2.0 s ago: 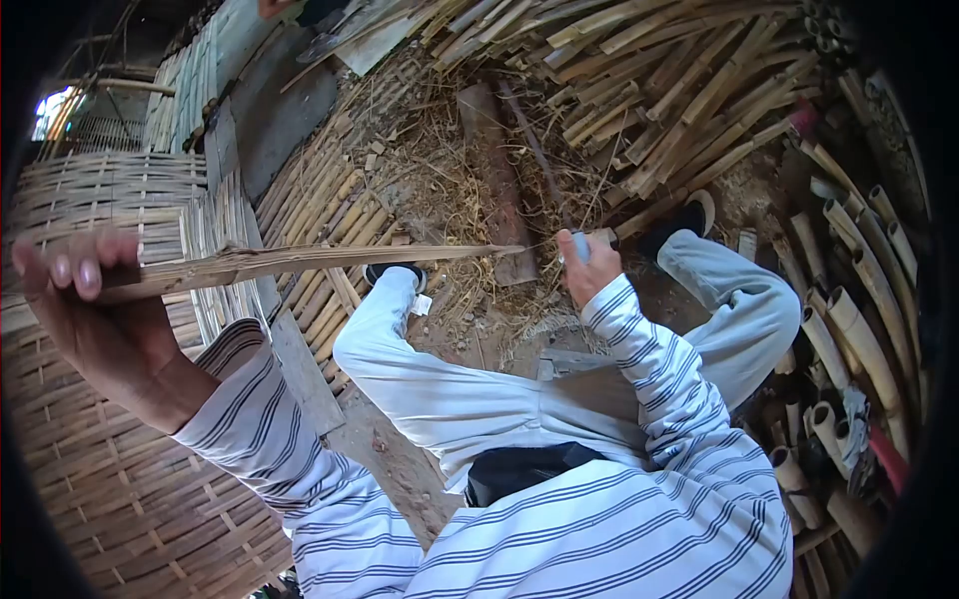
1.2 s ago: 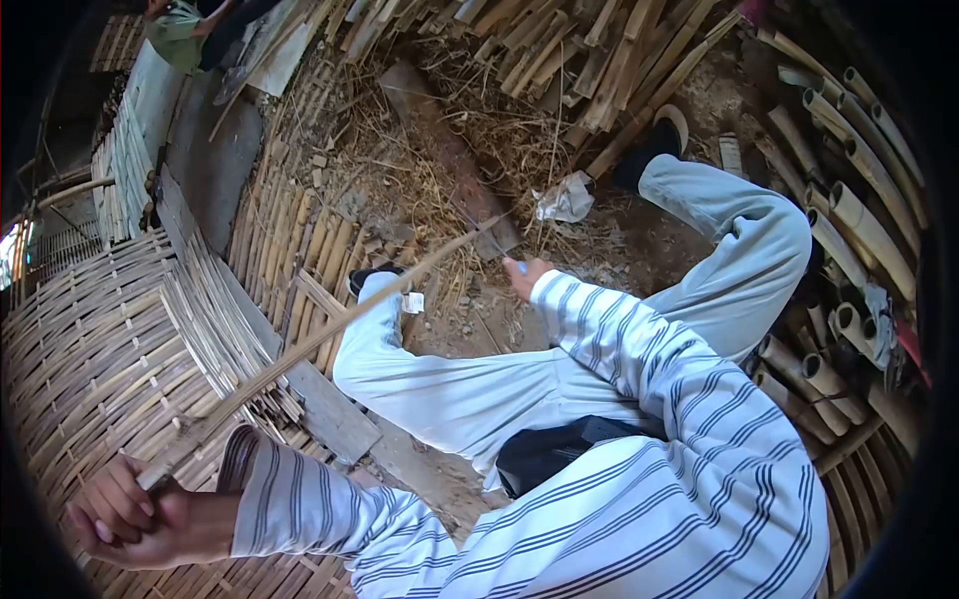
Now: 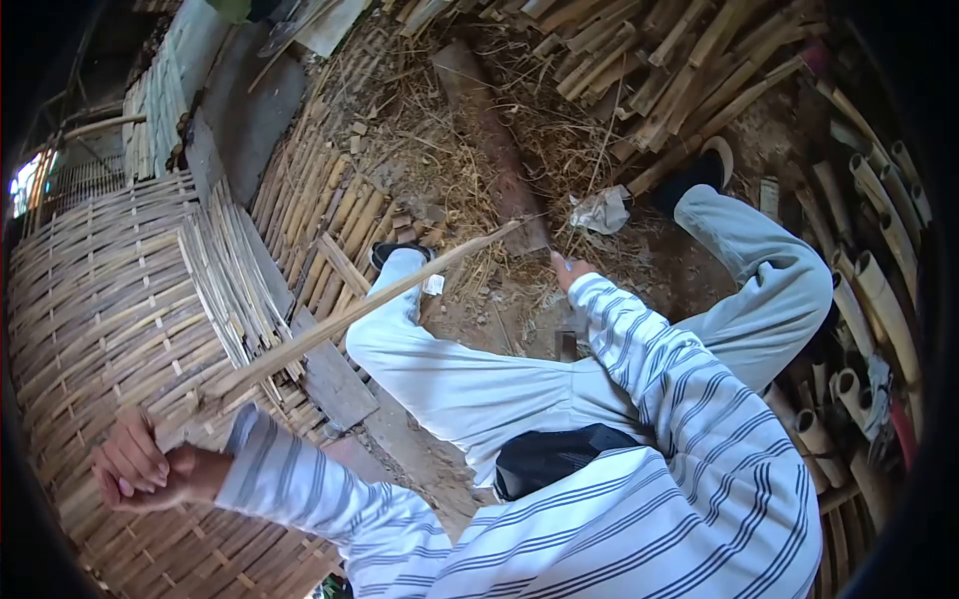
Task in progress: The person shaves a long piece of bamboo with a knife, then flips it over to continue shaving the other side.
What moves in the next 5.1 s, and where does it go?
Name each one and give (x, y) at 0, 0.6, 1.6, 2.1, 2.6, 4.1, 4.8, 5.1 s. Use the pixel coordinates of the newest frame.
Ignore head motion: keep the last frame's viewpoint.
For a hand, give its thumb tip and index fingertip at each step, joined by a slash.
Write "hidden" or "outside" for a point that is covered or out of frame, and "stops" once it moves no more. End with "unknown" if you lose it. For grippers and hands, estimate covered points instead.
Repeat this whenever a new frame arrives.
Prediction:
long split bamboo strip: (255, 371) (255, 377) (272, 399) (266, 409) (267, 394) (204, 325) (177, 389) (176, 309)
long knife with gray-blue handle: (536, 228) (529, 169) (477, 299) (492, 225) (490, 251) (514, 137) (549, 149) (554, 173)
left hand: (99, 473)/(125, 483) (89, 493)/(94, 469) (114, 507)/(159, 521) (122, 502)/(161, 517) (129, 498)/(162, 507) (38, 397)/(67, 417) unknown
right hand: (551, 253)/(566, 270) (546, 226)/(553, 252) (499, 312)/(507, 328) (517, 274)/(526, 289) (514, 277)/(527, 291) (523, 242)/(544, 220) (581, 258)/(597, 243) (581, 257)/(594, 249)

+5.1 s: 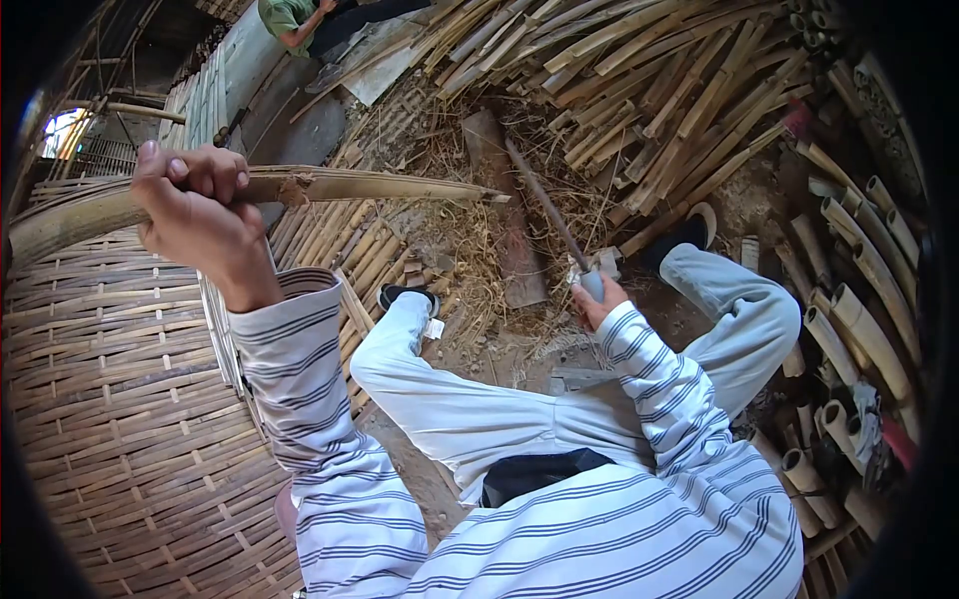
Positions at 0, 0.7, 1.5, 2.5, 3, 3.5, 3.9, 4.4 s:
long split bamboo strip: (292, 184) (302, 164) (300, 171) (293, 161) (240, 201) (441, 68) (601, 164) (550, 180)
long knife with gray-blue handle: (554, 217) (483, 197) (465, 208) (451, 196) (574, 133) (531, 163) (682, 45) (650, 102)
left hand: (140, 152)/(170, 186) (152, 137)/(176, 172) (156, 154)/(168, 197) (147, 133)/(162, 165) (94, 188)/(113, 216) unknown
right hand: (573, 287)/(585, 285) (506, 244)/(515, 257) (491, 234)/(503, 252) (484, 245)/(497, 247) (567, 233)/(596, 217) (517, 226)/(535, 199) (619, 103)/(626, 105) (601, 117)/(588, 135)

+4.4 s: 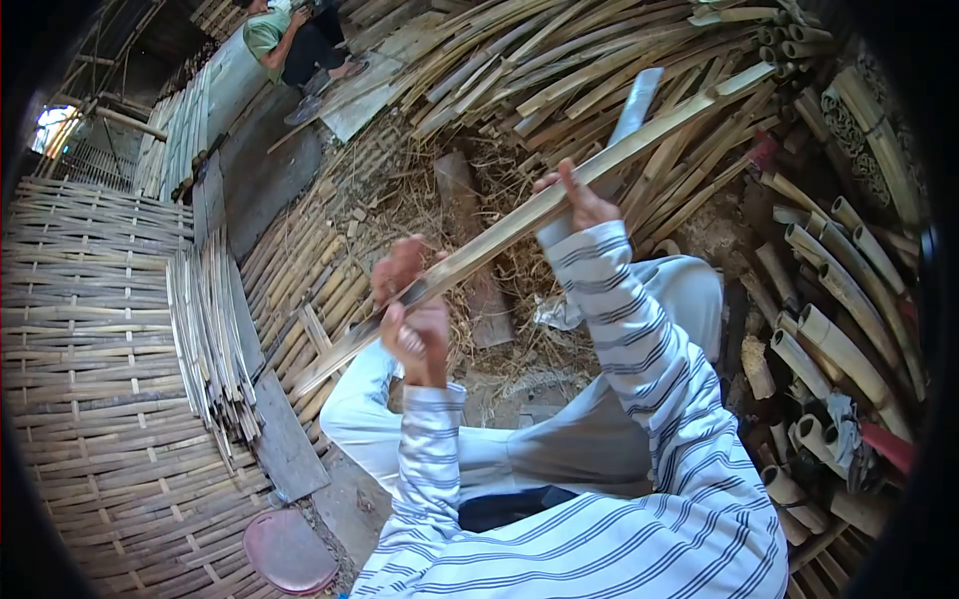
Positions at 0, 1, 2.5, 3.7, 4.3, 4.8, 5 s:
long split bamboo strip: (517, 223) (274, 305) (285, 266) (314, 245) (292, 252) (284, 264) (292, 257)
long knife with gray-blue handle: (614, 147) (509, 302) (497, 221) (395, 247) (453, 258) (394, 244) (444, 239)
left hand: (393, 307)/(382, 255) (147, 296)/(181, 337) (212, 278)/(228, 312) (223, 246)/(227, 282) (197, 241)/(203, 276) (189, 255)/(199, 287) (199, 249)/(204, 284)
right hand: (567, 162)/(555, 179) (493, 343)/(498, 353) (525, 281)/(530, 293) (443, 297)/(456, 307) (465, 288)/(474, 295) (435, 282)/(446, 292) (450, 267)/(461, 276)

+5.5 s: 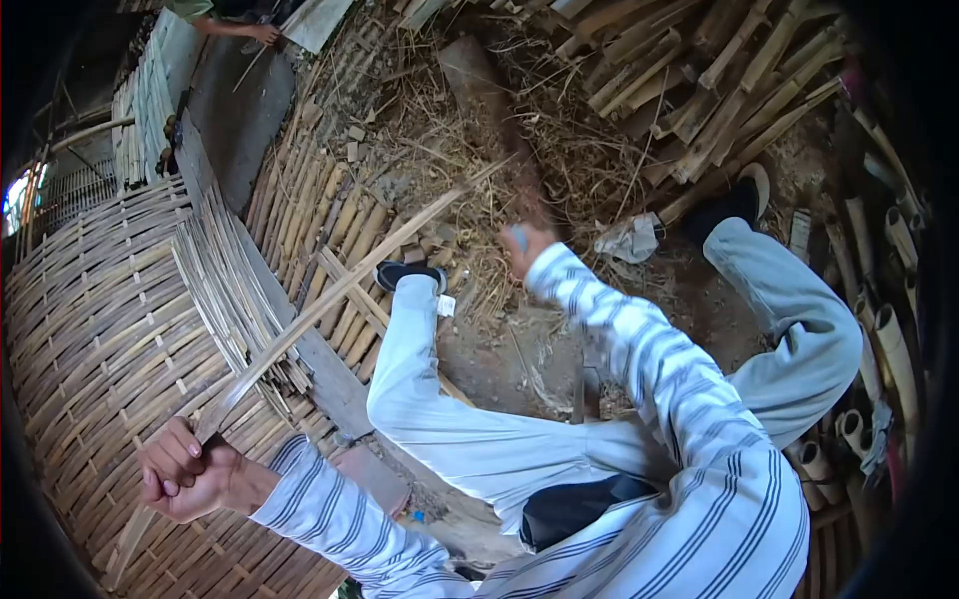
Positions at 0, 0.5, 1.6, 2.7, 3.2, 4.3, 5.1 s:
long split bamboo strip: (255, 371) (247, 363) (251, 502) outside outside outside outside
long knife with gray-blue handle: (489, 195) (506, 178) (599, 207) (624, 235) (633, 250) (575, 234) (598, 235)
left hand: (145, 468)/(173, 489) (133, 463)/(162, 485) (214, 541)/(192, 520) outside outside outside outside
right hand: (505, 232)/(513, 234) (516, 210)/(526, 216) (623, 254)/(624, 284) (627, 281)/(631, 298) (626, 283)/(627, 285) (594, 334)/(605, 321) (605, 317)/(619, 308)

